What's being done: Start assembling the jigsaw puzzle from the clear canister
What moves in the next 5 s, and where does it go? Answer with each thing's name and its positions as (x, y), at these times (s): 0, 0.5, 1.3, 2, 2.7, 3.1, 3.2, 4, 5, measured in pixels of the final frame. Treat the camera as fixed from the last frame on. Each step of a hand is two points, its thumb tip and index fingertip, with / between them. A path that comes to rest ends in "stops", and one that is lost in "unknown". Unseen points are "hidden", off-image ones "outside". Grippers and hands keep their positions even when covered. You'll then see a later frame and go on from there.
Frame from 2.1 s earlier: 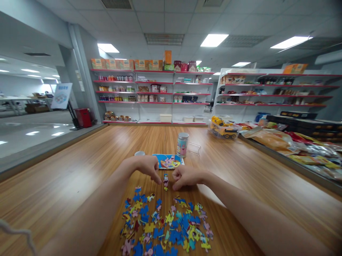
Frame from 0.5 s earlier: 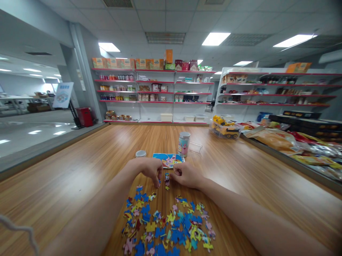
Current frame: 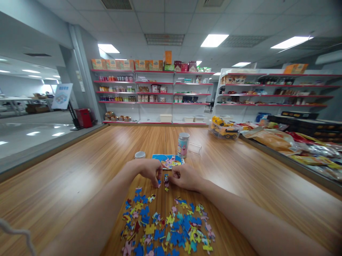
left hand: (157, 191)/(158, 181) (159, 187)/(161, 178) (156, 180)/(157, 173) (161, 189)/(162, 179) (160, 188)/(161, 179) (160, 187)/(161, 181) (160, 187)/(161, 181) (162, 181)/(160, 178) (152, 155)/(142, 159)
right hand: (173, 178)/(179, 179) (173, 178)/(178, 179) (178, 159)/(185, 162) (169, 179)/(178, 180) (172, 179)/(168, 177) stops

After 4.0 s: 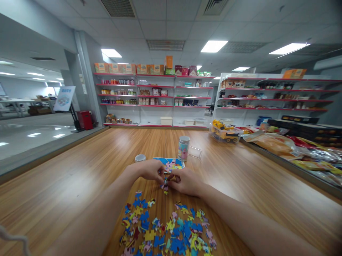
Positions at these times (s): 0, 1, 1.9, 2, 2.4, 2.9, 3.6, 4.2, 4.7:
left hand: (162, 186)/(160, 182) (152, 159)/(142, 162) (155, 162)/(145, 164) (155, 162)/(145, 164) (160, 167)/(151, 170) (163, 177)/(163, 176) (163, 182)/(167, 178) (163, 182)/(166, 178) (165, 185)/(160, 179)

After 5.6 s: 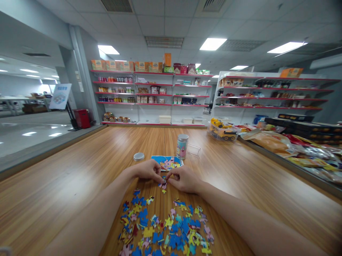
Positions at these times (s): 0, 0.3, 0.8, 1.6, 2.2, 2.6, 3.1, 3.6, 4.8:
right hand: (172, 180)/(167, 180) (172, 180)/(167, 181) (172, 180)/(167, 181) (171, 180)/(167, 180) (172, 180)/(167, 181) (171, 179)/(167, 180) (173, 187)/(178, 185) (193, 214)/(194, 194) (191, 222)/(186, 201)

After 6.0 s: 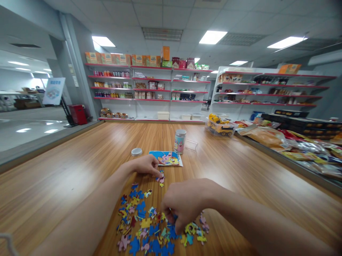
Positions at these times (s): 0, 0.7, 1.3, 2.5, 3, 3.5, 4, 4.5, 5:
right hand: (179, 239)/(176, 226) (179, 239)/(180, 230) (193, 195)/(192, 187) (185, 207)/(190, 201) (186, 215)/(188, 208) (184, 216)/(187, 206) (181, 237)/(184, 216) (186, 248)/(185, 229) (169, 201)/(173, 198)

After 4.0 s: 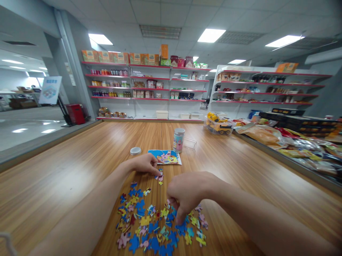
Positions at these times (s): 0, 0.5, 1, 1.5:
right hand: (180, 233)/(183, 213) (185, 244)/(184, 226) (168, 199)/(172, 195) (166, 196)/(169, 194)

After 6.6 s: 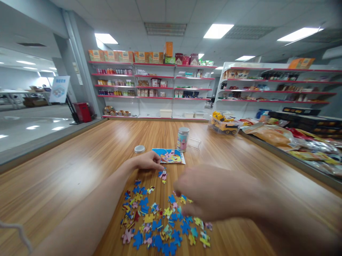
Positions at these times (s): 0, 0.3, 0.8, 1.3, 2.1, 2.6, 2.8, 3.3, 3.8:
left hand: (165, 170)/(155, 168) (165, 168)/(155, 167) (164, 166)/(154, 166) (163, 172)/(164, 167) (163, 172)/(165, 170) (163, 173)/(165, 170) (163, 173)/(165, 171) (163, 175)/(160, 173) (163, 177)/(159, 174)
right hand: (185, 205)/(193, 205) (174, 167)/(182, 168) (174, 163)/(180, 166) (169, 169)/(172, 172) (170, 170)/(174, 173) (169, 164)/(178, 167) (174, 179)/(182, 173) (178, 186)/(184, 177) (172, 197)/(182, 183)

